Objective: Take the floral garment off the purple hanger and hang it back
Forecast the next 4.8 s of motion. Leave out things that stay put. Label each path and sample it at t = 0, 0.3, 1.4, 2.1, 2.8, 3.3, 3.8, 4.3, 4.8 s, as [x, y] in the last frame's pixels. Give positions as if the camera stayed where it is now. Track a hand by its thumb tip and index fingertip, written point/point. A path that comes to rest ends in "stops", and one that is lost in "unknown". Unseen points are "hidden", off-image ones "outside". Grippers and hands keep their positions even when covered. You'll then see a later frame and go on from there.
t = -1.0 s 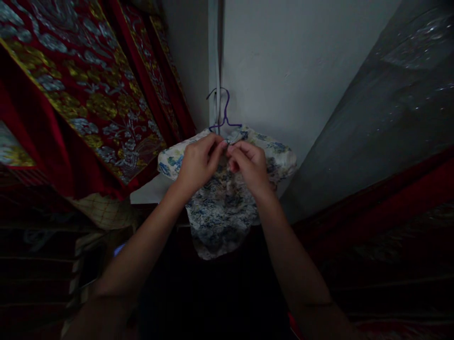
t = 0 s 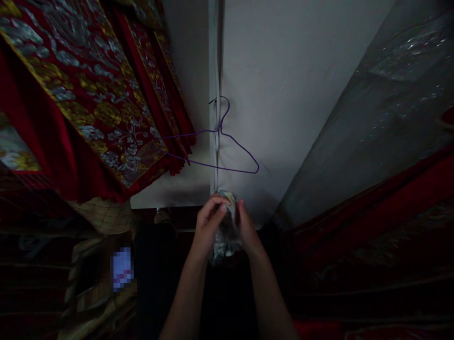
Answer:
white floral garment: [227, 225] [223, 225] [219, 204] [210, 209] [228, 192] [213, 189] [225, 216] [190, 218] [203, 211]
purple wire hanger: [215, 146] [215, 146] [215, 146] [236, 146] [218, 134] [219, 131] [230, 152] [187, 177] [189, 152]
left hand: [222, 202]/[225, 204] [231, 213]/[225, 187] [171, 200]/[179, 196] [190, 149]/[201, 144] [186, 135]/[185, 140] [200, 130]/[200, 119] [213, 145]/[215, 149] [186, 176]/[185, 169] [186, 144]/[181, 127]

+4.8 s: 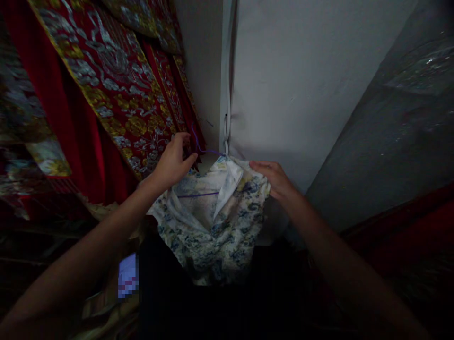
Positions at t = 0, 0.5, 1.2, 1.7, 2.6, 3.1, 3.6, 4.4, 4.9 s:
white floral garment: [211, 222] [230, 210] [225, 194] [226, 198] [219, 199] [219, 195] [226, 214] [244, 239] [236, 252]
purple wire hanger: [202, 165] [226, 152] stops
left hand: [197, 156]/[193, 139] [210, 188]/[213, 179] [211, 202]/[212, 196] [228, 231]/[230, 229] [227, 198]/[227, 188] [175, 147]/[177, 149] [182, 212]/[185, 213] [250, 233]/[247, 212] [217, 245]/[212, 254]
right hand: [246, 163]/[247, 167] [275, 154]/[269, 159] [225, 215]/[226, 203] [228, 226]/[228, 229] [232, 157]/[235, 156] [226, 188]/[223, 189] [234, 226]/[232, 214] unknown

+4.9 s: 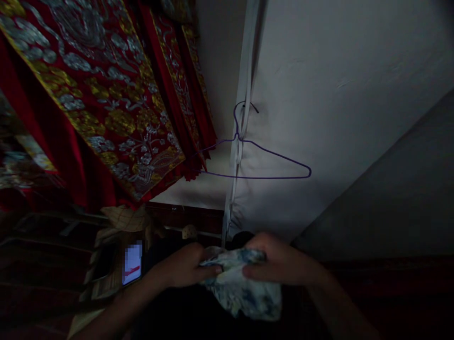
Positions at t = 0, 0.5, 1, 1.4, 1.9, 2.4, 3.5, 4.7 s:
white floral garment: [240, 281] [213, 225] [223, 227] [232, 219] [249, 215] [238, 215] [223, 221] [224, 205]
purple wire hanger: [245, 156] [245, 156] [245, 156] [236, 161] [237, 149] [235, 150] [254, 173] [248, 160]
left hand: [219, 264]/[213, 270] [185, 219]/[187, 222] [184, 183]/[195, 174] [193, 164]/[203, 155] [189, 154]/[191, 150] [191, 151]/[189, 151] unknown
right hand: [246, 271]/[259, 272] [252, 183]/[247, 185] [264, 197]/[260, 199] [285, 189]/[297, 157] [309, 159]/[296, 174] [328, 164]/[288, 169] [276, 211]/[298, 175] [242, 244]/[242, 248]

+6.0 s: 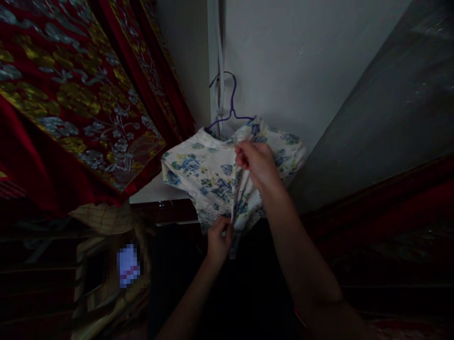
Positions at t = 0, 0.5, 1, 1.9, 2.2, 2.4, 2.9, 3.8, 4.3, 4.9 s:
white floral garment: [223, 179] [233, 177] [208, 181] [215, 237] [233, 211] [225, 209] [224, 196] [253, 183] [238, 185] [252, 182]
purple wire hanger: [232, 119] [232, 119] [232, 119] [232, 119] [232, 119] [232, 119] [232, 119] [227, 117] [229, 121] [260, 82]
left hand: [229, 224]/[235, 227] [230, 153]/[234, 143] unknown
right hand: [237, 143]/[238, 155] [237, 147]/[236, 163] [221, 197]/[221, 211] [221, 223]/[205, 219] [232, 183]/[229, 175] [234, 148]/[229, 148] [261, 158]/[264, 167] unknown

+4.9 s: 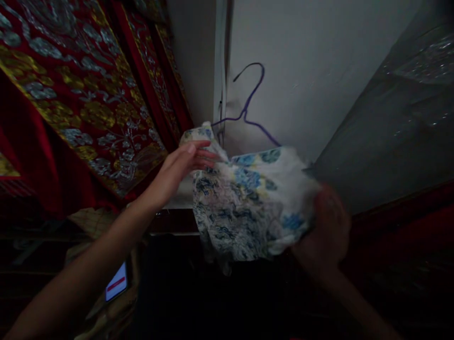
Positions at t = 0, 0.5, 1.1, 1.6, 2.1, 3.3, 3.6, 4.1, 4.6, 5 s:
white floral garment: [245, 198] [173, 242] [211, 201] [218, 194] [196, 195] [216, 189] [214, 187] [214, 192] [212, 190] [224, 210]
purple wire hanger: [243, 125] [174, 198] [196, 138] [215, 143] stops
left hand: [196, 143]/[211, 146] [180, 198]/[171, 214] [169, 196]/[172, 193] [199, 190]/[196, 191] [195, 225]/[196, 214] [220, 227]/[221, 232] [217, 226]/[217, 226] [211, 160]/[214, 161] [155, 189]/[158, 186] [182, 210]/[185, 209]
right hand: [305, 190]/[292, 192] [238, 196]/[238, 196] [277, 132]/[271, 145] [288, 162]/[277, 163] [208, 219]/[204, 227] [225, 169]/[226, 179] [225, 152]/[224, 164] [218, 166]/[217, 178] [215, 211]/[216, 225] [219, 225]/[222, 238]

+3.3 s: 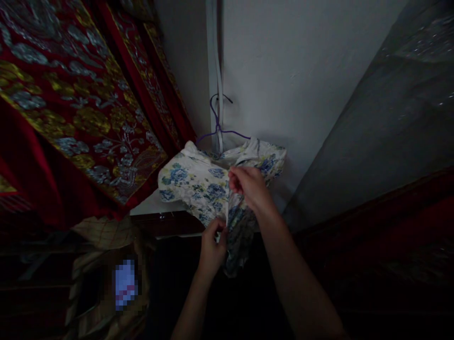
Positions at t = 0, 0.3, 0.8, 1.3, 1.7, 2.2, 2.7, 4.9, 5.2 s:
white floral garment: [220, 189] [218, 187] [218, 192] [216, 190] [230, 210] [241, 241] [235, 217] [224, 197] [228, 185]
purple wire hanger: [220, 137] [220, 137] [220, 137] [220, 137] [220, 137] [220, 137] [220, 137] [213, 134] [202, 123]
left hand: [227, 228]/[228, 233] [223, 226]/[223, 226] [213, 159]/[216, 161] [158, 193]/[160, 191] [187, 213]/[190, 212] [238, 228]/[245, 230] [218, 236]/[220, 229] [183, 150]/[186, 149] [182, 144]/[180, 140]
right hand: [228, 167]/[230, 178] [227, 151]/[227, 163] [221, 165]/[220, 178] [221, 212]/[222, 226] [226, 225]/[230, 239] [253, 213]/[219, 216] [240, 178]/[236, 174] unknown

